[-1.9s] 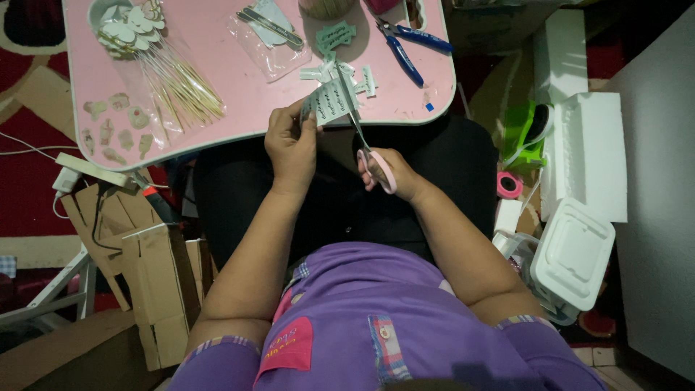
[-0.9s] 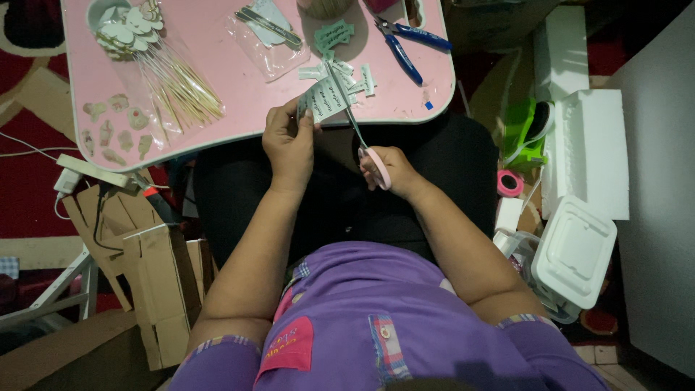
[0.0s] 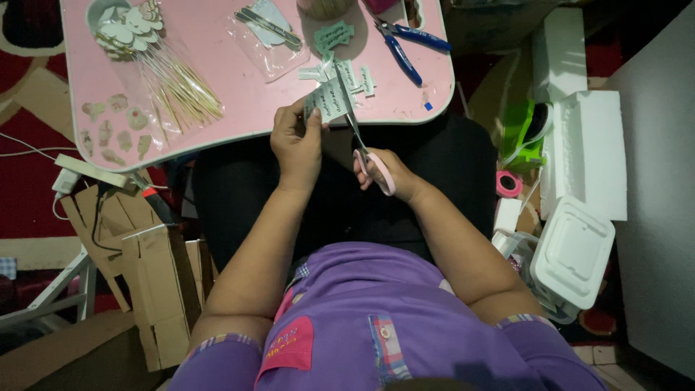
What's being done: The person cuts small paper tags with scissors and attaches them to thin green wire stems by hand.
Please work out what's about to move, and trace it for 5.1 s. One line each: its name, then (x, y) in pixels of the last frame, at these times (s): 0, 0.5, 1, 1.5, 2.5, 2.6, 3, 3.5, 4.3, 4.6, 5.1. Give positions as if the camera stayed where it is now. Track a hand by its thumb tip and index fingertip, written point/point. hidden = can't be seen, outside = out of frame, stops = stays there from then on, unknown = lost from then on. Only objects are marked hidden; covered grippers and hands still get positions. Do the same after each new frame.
right hand: (365, 162)/(352, 171) (361, 160)/(353, 170) (358, 163)/(357, 173) (356, 163)/(361, 172) (360, 168)/(350, 174) (359, 168)/(351, 173) (360, 165)/(349, 172) (357, 167)/(353, 173) (352, 167)/(358, 177) stops

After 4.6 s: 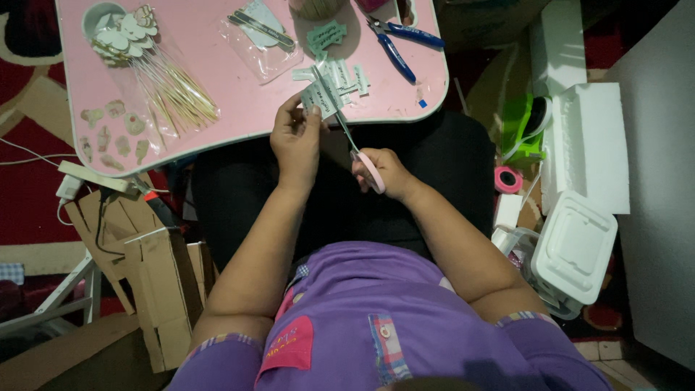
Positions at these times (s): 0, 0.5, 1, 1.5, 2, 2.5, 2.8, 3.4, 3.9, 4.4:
pink-handled scissors: (345, 129) (347, 126) (346, 126) (345, 135) (353, 125) (359, 125) (346, 129) stops
left hand: (313, 110)/(303, 96) (305, 111)/(304, 108) (302, 111)/(302, 109) (301, 107)/(300, 105) (308, 109)/(308, 107) stops
right hand: (348, 167)/(357, 176) (349, 164)/(357, 174) (350, 163)/(358, 174) (351, 169)/(350, 175) (353, 153)/(348, 165) (375, 140)/(345, 166) (354, 158)/(342, 170) (354, 154)/(342, 167) (351, 155)/(345, 168) (348, 160)/(348, 170)

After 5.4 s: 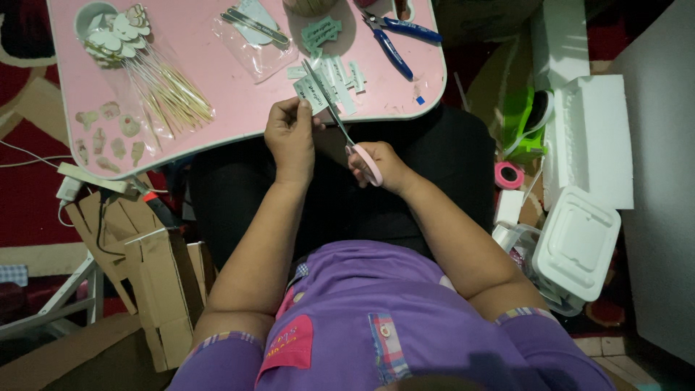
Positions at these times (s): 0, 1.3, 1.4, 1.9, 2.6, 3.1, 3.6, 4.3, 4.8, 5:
pink-handled scissors: (339, 123) (339, 130) (338, 130) (336, 129) (335, 129) (334, 128) (333, 127) (347, 117) (389, 56) (379, 48)
left hand: (304, 103)/(304, 100) (311, 104)/(309, 102) (311, 104)/(310, 103) (309, 102)/(308, 101) (307, 101)/(305, 100) (307, 101)/(306, 100) (307, 100)/(305, 98) (297, 87)/(297, 85) (267, 74)/(264, 63) (252, 77)/(249, 64)
right hand: (345, 158)/(351, 168) (345, 162)/(342, 170) (344, 165)/(345, 171) (341, 164)/(346, 172) (338, 165)/(349, 173) (339, 165)/(350, 173) (339, 162)/(347, 171) (355, 155)/(360, 159) (392, 93)/(426, 70) (392, 85)/(408, 75)

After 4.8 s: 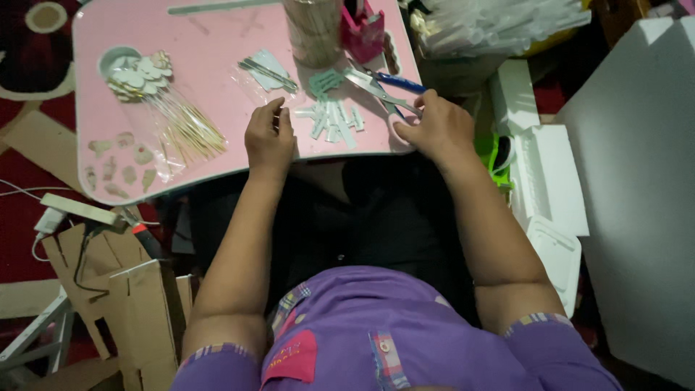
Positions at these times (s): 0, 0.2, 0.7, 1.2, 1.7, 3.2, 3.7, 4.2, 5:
pink-handled scissors: (391, 99) (381, 92) (355, 92) (355, 92) (355, 92) (375, 100) (375, 103) (383, 100) (356, 102)
left hand: (283, 110)/(281, 100) (269, 112)/(268, 101) (267, 112)/(264, 99) (265, 109)/(262, 94) (265, 110)/(263, 96) (279, 113)/(269, 96) (279, 114)/(269, 97) (278, 114)/(270, 97) (309, 97)/(298, 87)
right hand: (393, 129)/(420, 111) (392, 123)/(406, 115) (383, 163)/(363, 127) (424, 222)/(409, 214) (498, 302)/(502, 315) (363, 107)/(380, 86) (369, 105)/(378, 97) (377, 104)/(377, 87) (362, 112)/(360, 106)

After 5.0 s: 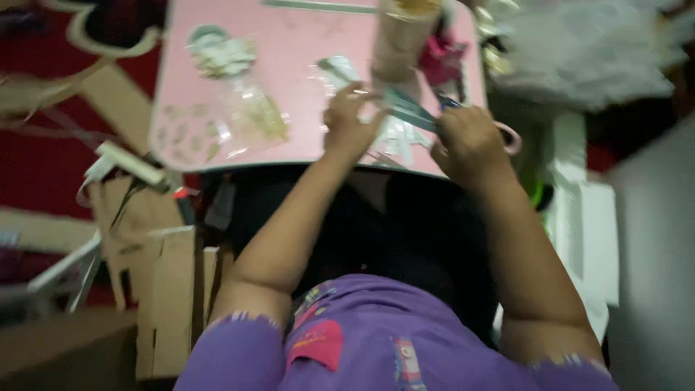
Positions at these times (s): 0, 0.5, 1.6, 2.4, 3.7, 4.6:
pink-handled scissors: (437, 125) (433, 138) (472, 117) stops
stack of green paper tags: (397, 100) (397, 100) (397, 100) (397, 100) (389, 99) (421, 104)
left hand: (386, 109)/(378, 97) (373, 108)/(373, 104) (349, 108)/(348, 106) (347, 106)/(345, 107) (346, 109)/(349, 107) (347, 111)/(351, 107)
right hand: (439, 136)/(441, 131) (439, 145)/(440, 140) (476, 121)/(489, 115) (470, 124)/(482, 120) (415, 112)/(409, 109) (420, 118)/(428, 108)

